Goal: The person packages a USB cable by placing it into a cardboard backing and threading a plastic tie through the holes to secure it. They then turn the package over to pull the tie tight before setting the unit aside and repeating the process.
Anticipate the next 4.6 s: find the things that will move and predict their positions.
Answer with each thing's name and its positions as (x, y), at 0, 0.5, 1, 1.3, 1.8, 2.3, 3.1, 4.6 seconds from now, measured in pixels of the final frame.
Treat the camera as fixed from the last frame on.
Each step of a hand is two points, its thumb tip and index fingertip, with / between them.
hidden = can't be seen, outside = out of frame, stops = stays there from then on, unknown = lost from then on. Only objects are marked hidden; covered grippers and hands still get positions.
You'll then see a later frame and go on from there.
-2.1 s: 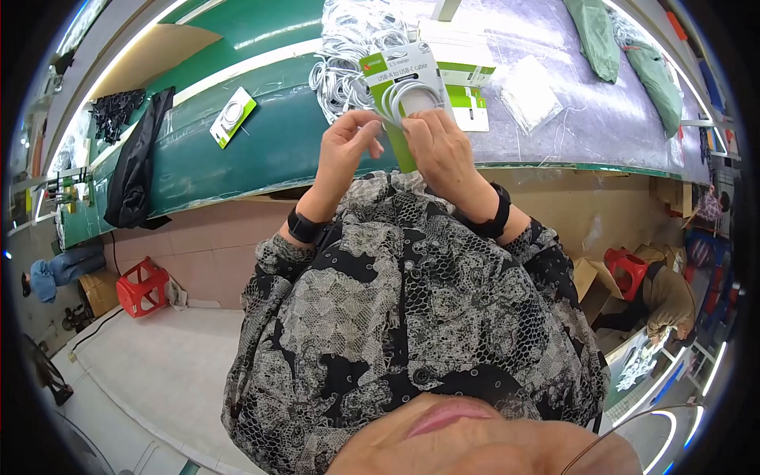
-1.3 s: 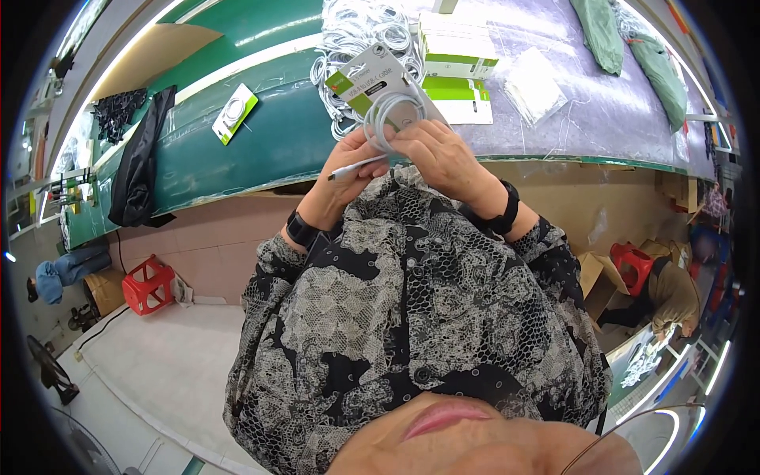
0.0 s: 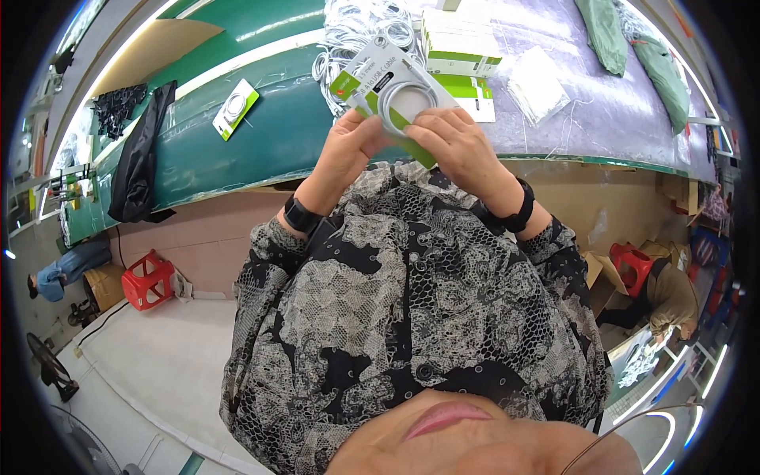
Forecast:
green and white cardboard backing card: (393, 97) (403, 97) (414, 96) (403, 101) (402, 111) (397, 131) (368, 136) (322, 22)
coiled white USB cable: (407, 107) (427, 103) (430, 98) (422, 105) (421, 104) (412, 128) (372, 132) hidden
left hand: (376, 118)/(383, 100) (385, 112)/(395, 100) (400, 131)/(407, 103) (396, 119)/(392, 95) (399, 122)/(393, 101) (386, 137)/(386, 124) (349, 144)/(352, 134) (310, 67)/(324, 61)
right hand: (421, 146)/(414, 129) (437, 134)/(436, 122) (435, 129)/(438, 120) (425, 127)/(428, 98) (423, 132)/(428, 90) (420, 127)/(423, 114) (511, 100)/(513, 103) (391, 69)/(388, 64)

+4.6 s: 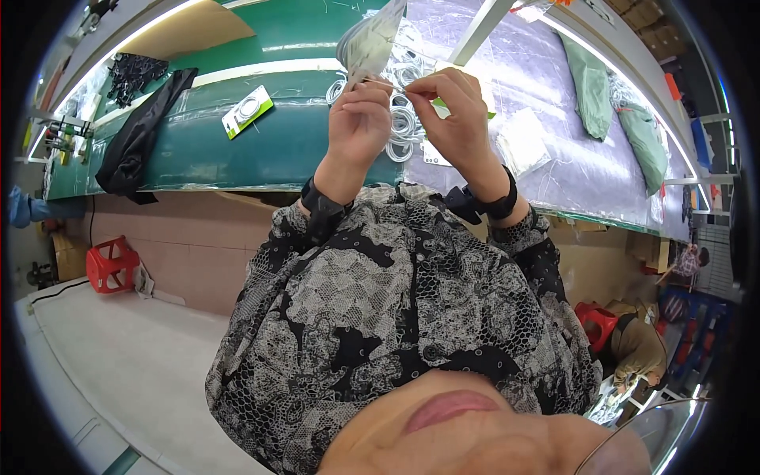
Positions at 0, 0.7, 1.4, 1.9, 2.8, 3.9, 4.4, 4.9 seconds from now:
green and white cardboard backing card: (372, 45) (394, 54) (400, 79) (410, 84) (440, 107) (444, 127) (450, 132) (416, 78)
coiled white USB cable: hidden (379, 52) (417, 80) (427, 82) hidden hidden hidden (436, 81)
thin white plastic tie: (393, 87) hidden hidden hidden (450, 63) hidden hidden (430, 57)
thin white plastic tie: hidden hidden hidden (415, 124) hidden hidden hidden (434, 121)
left hand: (350, 79)/(363, 77) (358, 79)/(384, 74) (387, 101)/(394, 82) (398, 104)/(403, 86) (412, 116)/(419, 88) (414, 127)/(422, 106) (420, 131)/(432, 109) (404, 101)/(401, 77)
right hand: (416, 96)/(417, 91) (408, 96)/(407, 93) (469, 104)/(478, 86) (430, 123)/(428, 113) (431, 110)/(431, 104) (425, 123)/(403, 118) (430, 124)/(409, 122) (447, 125)/(458, 106)

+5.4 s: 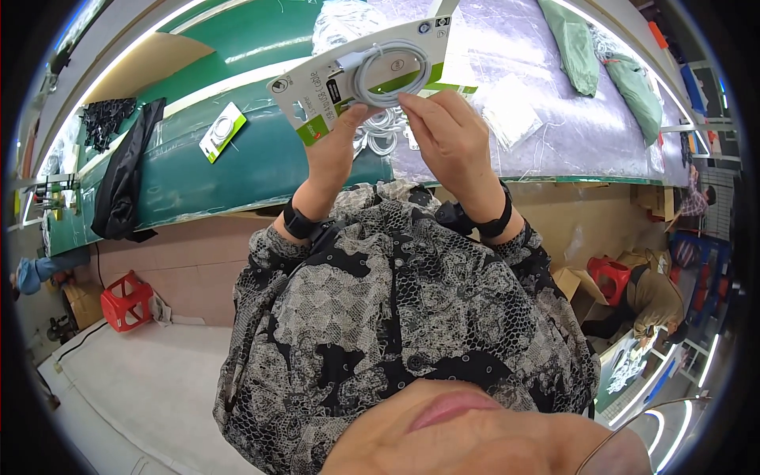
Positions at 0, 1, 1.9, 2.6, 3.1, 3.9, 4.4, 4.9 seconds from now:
green and white cardboard backing card: (366, 77) (401, 124) (430, 145) (411, 136) (349, 76) (356, 82) (360, 86) (382, 110)
coiled white USB cable: (391, 74) hidden hidden hidden (371, 69) (378, 78) (381, 80) (395, 114)
thin white plastic tie: (379, 51) hidden (470, 143) hidden hidden (361, 55) (369, 59) hidden
thin white plastic tie: (398, 101) hidden hidden hidden hidden (388, 89) (386, 105) (394, 86)
left hand: (356, 103)/(344, 72) (389, 138)/(382, 112) (393, 145)/(399, 139) (394, 145)/(391, 120) (352, 113)/(348, 94) (352, 109)/(348, 85) (355, 113)/(343, 90) (375, 128)/(365, 109)
right hand: (411, 109)/(408, 96) (410, 116)/(417, 99) (449, 111)/(464, 95) (413, 127)/(418, 104) (422, 120)/(427, 99) (401, 102)/(396, 89) (405, 117)/(397, 100) (406, 118)/(402, 102)

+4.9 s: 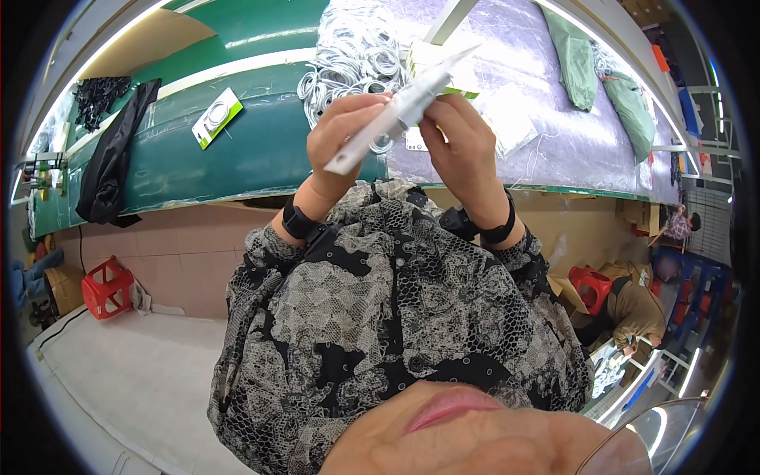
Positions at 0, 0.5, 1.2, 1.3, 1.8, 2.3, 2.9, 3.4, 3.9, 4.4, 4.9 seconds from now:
green and white cardboard backing card: (398, 109) (408, 124) (401, 100) (404, 101) (396, 102) (390, 103) (375, 101) (364, 94) (369, 98) (385, 108) (390, 113)
coiled white USB cable: (410, 114) (410, 107) (409, 100) (411, 101) (408, 102) (406, 102) (393, 98) (381, 97) (380, 94) (399, 107) (403, 110)
thin white plastic tie: hidden hidden (395, 70) (395, 72) hidden hidden hidden hidden (371, 73) (392, 83) (395, 85)
thin white plastic tie: (412, 86) (421, 70) (401, 133) (402, 133) (405, 118) hidden hidden hidden hidden hidden hidden
left hand: (387, 126)/(381, 106) (391, 132)/(395, 114) (376, 123)/(382, 104) (377, 125)/(385, 106) unknown
right hand: (420, 119)/(419, 103) (416, 119)/(421, 102) (421, 119)/(417, 99) (422, 120)/(415, 103) (417, 125)/(409, 117) (433, 105)/(454, 73) (417, 98)/(428, 64) (409, 96)/(417, 62) (425, 93)/(428, 73) (393, 131)/(391, 119) (392, 129)/(395, 106)

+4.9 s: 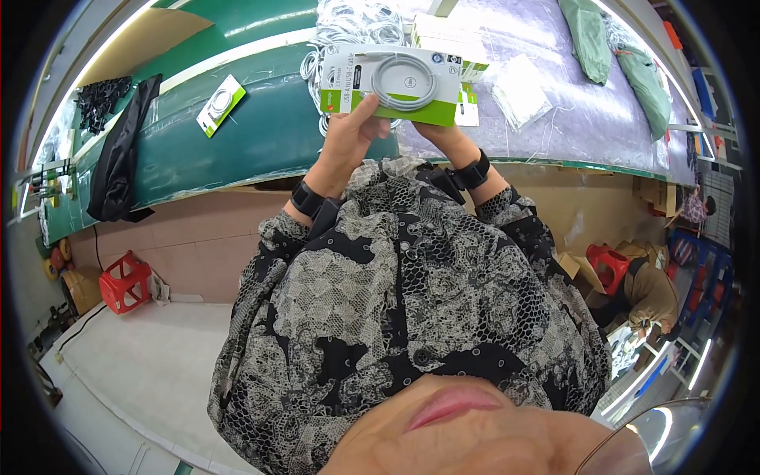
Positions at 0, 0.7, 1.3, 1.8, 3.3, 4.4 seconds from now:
green and white cardboard backing card: (391, 85) (382, 74) (360, 62) (341, 106) (219, 105) (219, 105)
coiled white USB cable: (404, 82) (393, 71) (377, 75) (349, 111) (217, 106) (217, 106)
thin white plastic tie: (395, 57) (381, 48) hidden hidden hidden hidden
left hand: (370, 93)/(379, 94) (365, 91)/(375, 91) (355, 94)/(353, 87) (346, 129)/(342, 116) (362, 89)/(357, 89) (368, 97)/(380, 88)
right hand: (397, 102)/(398, 79) (392, 85)/(389, 61) (392, 76)/(393, 66) (431, 116)/(428, 121) (505, 109)/(508, 104) (401, 80)/(389, 76)

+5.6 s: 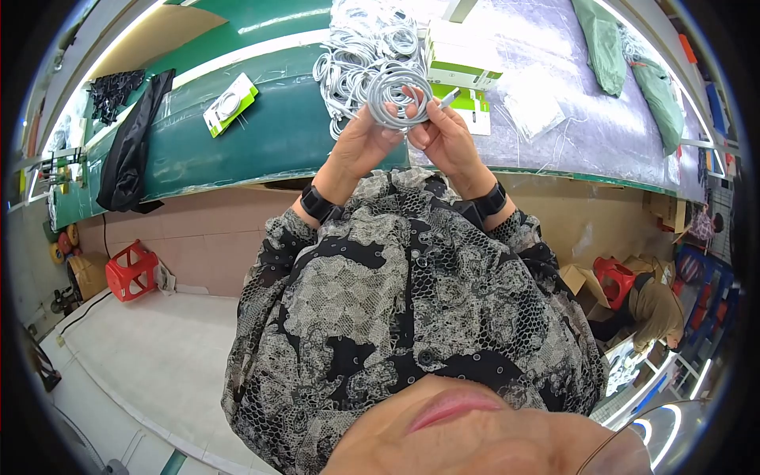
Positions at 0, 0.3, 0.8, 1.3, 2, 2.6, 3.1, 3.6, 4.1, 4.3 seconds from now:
coiled white USB cable: (399, 99) (399, 110) (414, 119) (398, 126) (412, 126) (405, 127) (404, 109) (409, 114) (413, 122) (418, 129)
left hand: (367, 103)/(386, 102) (368, 109)/(384, 117) (375, 115)/(395, 118) (372, 123)/(384, 129) (376, 122)/(387, 130) (382, 124)/(391, 131) (385, 124)/(396, 123) (390, 130)/(399, 129) (389, 137)/(402, 129) (393, 142)/(408, 133)
right hand: (436, 100)/(408, 91) (437, 112)/(407, 101) (454, 121)/(425, 110) (439, 125)/(408, 116) (452, 131)/(421, 123) (447, 122)/(418, 119) (467, 113)/(486, 95) (432, 121)/(440, 110) (438, 128)/(440, 124) (441, 130)/(443, 128)

